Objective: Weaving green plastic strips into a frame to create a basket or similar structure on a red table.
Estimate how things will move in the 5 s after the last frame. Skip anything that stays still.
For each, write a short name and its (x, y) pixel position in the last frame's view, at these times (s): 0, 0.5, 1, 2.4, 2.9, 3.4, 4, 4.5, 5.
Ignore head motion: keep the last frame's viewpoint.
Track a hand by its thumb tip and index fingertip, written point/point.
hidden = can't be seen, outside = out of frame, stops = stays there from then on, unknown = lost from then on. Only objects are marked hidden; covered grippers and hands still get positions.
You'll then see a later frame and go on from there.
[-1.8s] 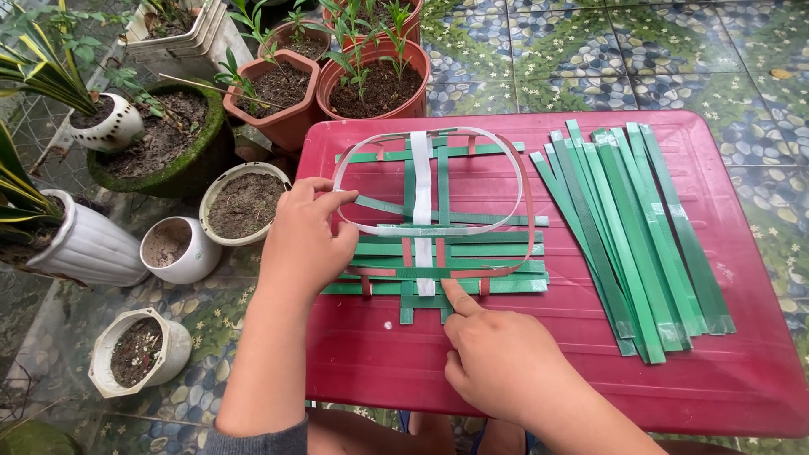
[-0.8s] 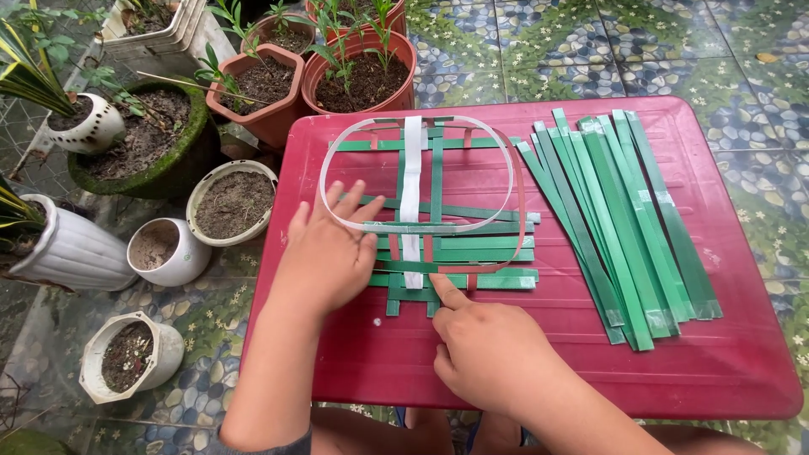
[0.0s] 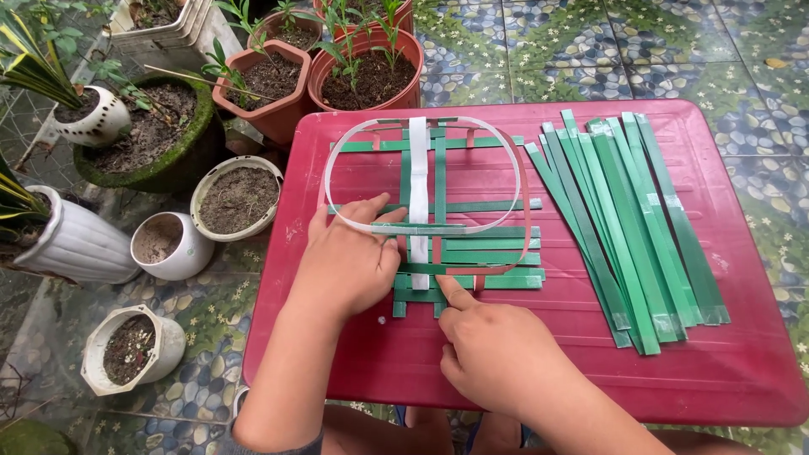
left hand: (391, 240)/(403, 215) (391, 250)/(391, 242) (390, 250)/(388, 247) (392, 258)/(388, 221) (390, 256)/(391, 217) (382, 260)/(386, 213) (402, 270)/(383, 212) (420, 316)/(380, 212) (410, 320)/(382, 227)

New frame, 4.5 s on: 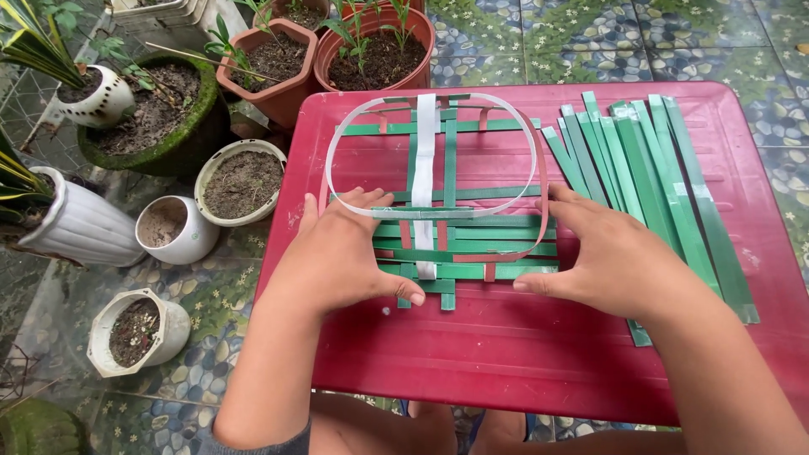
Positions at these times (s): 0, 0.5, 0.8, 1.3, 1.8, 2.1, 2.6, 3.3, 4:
green plastic strip: (446, 195) (447, 199) (447, 202) (447, 207) (445, 215) stops
green plastic strip: hidden hidden hidden hidden hidden hidden hidden (646, 211) (658, 198)
left hand: (425, 306)/(384, 197) (414, 310)/(386, 212) (410, 312)/(374, 242) (410, 310)/(364, 256) (407, 304)/(360, 259) (350, 283)/(334, 207) (357, 244)/(336, 185) (322, 221)/(322, 184) (309, 212)/(314, 186)
right hand: (519, 286)/(526, 210) (523, 286)/(535, 211) (525, 287)/(538, 210) (530, 284)/(552, 209) (534, 284)/(552, 216) (584, 246)/(587, 206) (611, 222)/(639, 203) (651, 224)/(654, 221) (669, 197)/(668, 201)

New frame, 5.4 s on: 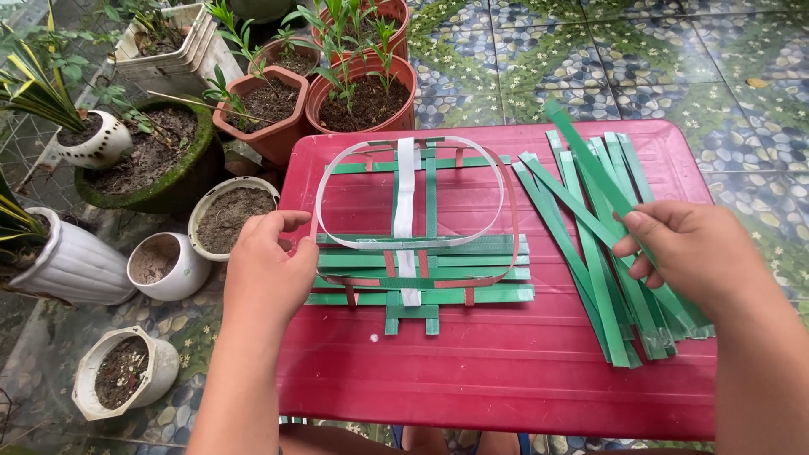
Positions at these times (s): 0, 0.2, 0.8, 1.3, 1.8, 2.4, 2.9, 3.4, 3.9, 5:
green plastic strip: (624, 212) (638, 204) (670, 187) (606, 211) (595, 207) (576, 208) (547, 217) (547, 218) (517, 226) (436, 230)
left hand: (304, 241)/(311, 224) (306, 240)/(314, 225) (306, 239)/(313, 224) (382, 309)/(349, 243) (397, 336)/(375, 257) (394, 337)/(381, 260) (396, 337)/(388, 256) (394, 344)/(382, 260) (395, 344)/(388, 259) (394, 342)/(390, 256)
right hand: (630, 221)/(626, 214) (648, 206)/(636, 180) (711, 177)/(673, 178) (616, 195)/(605, 200) (612, 187)/(594, 200) (592, 188)/(575, 201) (558, 199)/(544, 210) (556, 203)/(543, 213) (538, 212)/(527, 221) (544, 224)/(531, 213)

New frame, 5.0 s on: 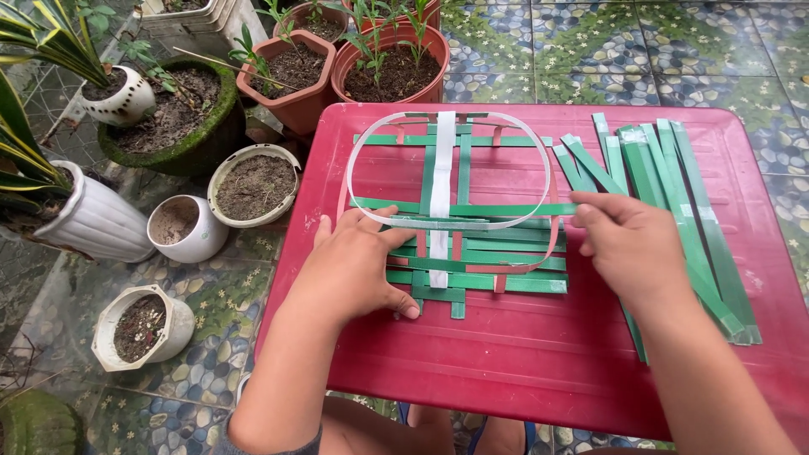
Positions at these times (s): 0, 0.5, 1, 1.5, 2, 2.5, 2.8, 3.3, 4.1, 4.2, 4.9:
green plastic strip: (465, 210) (450, 209) (447, 208) (447, 208) (446, 207) (450, 209) (445, 204) (456, 207) (449, 208) (447, 205) (460, 210)
left hand: (415, 322)/(416, 233) (415, 322)/(416, 234) (415, 322)/(416, 234) (428, 312)/(394, 237) (421, 318)/(400, 232) (424, 317)/(403, 214) (425, 317)/(405, 218) (425, 316)/(407, 217) (426, 315)/(407, 215) (427, 315)/(407, 216) (384, 276)/(361, 230)
right hand: (584, 211)/(569, 199) (568, 215)/(554, 211) (564, 223)/(559, 186) (550, 247)/(547, 238) (536, 247)/(549, 229) (534, 248)/(548, 226) (540, 247)/(554, 231) (551, 244)/(562, 217) (549, 245)/(573, 255) (548, 244)/(568, 249) (633, 227)/(658, 208)

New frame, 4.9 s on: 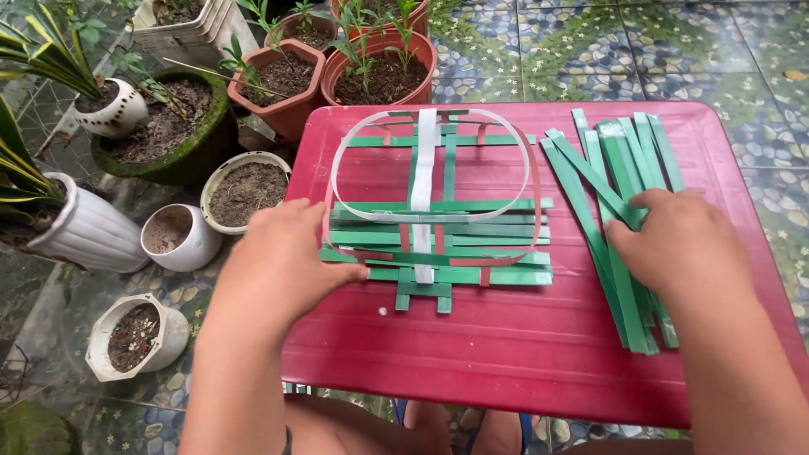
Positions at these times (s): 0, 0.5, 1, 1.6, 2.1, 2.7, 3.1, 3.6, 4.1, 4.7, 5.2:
green plastic strip: hidden hidden hidden hidden hidden hidden hidden hidden (620, 236) (624, 226) (438, 226)
left hand: (365, 274)/(342, 230) (414, 312)/(377, 238) (421, 323)/(400, 244) (419, 323)/(395, 249) (418, 322)/(399, 244) (419, 322)/(412, 235) (416, 313)/(386, 236) (413, 299)/(383, 262) (399, 239)/(392, 225) (359, 190)/(362, 179) (357, 191)/(370, 195)
right hand: (609, 220)/(634, 202) (564, 227)/(577, 207) (511, 263)/(530, 214) (507, 262)/(531, 223) (509, 260)/(531, 223) (510, 259)/(529, 219) (597, 233)/(616, 222) (601, 241)/(604, 235) (607, 247)/(616, 228) (626, 228)/(622, 235) (517, 255)/(507, 248)

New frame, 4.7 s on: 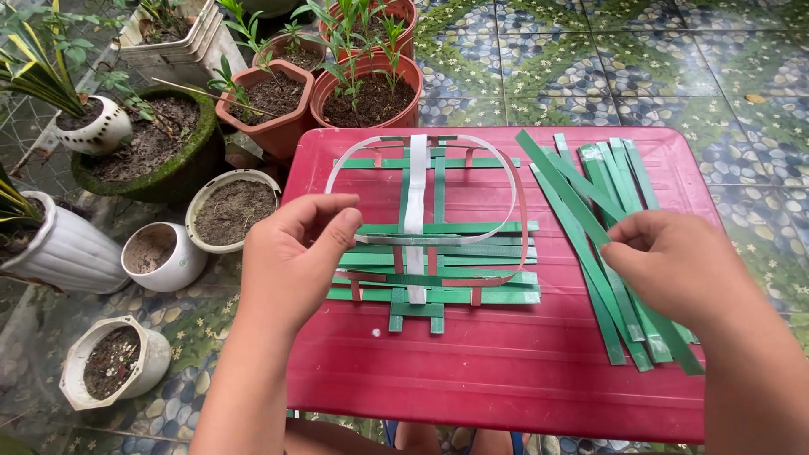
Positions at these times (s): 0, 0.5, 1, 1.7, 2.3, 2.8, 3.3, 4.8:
green plastic strip: (607, 246) (431, 250) (187, 194) (204, 219) (266, 219) (277, 215) (277, 213) (406, 246)
left hand: (354, 216)/(357, 204) (352, 217)/(364, 220) (40, 247)/(70, 235) (64, 247)/(96, 238) (138, 216)/(169, 214) (157, 204)/(187, 204) (155, 202)/(185, 202) (307, 243)/(310, 243)
right hand: (608, 249)/(604, 255) (507, 277)/(497, 270) (505, 284)/(487, 288) (439, 335)/(432, 319) (363, 390)/(367, 312) (383, 377)/(385, 322) (389, 375)/(386, 341) (516, 257)/(535, 260)

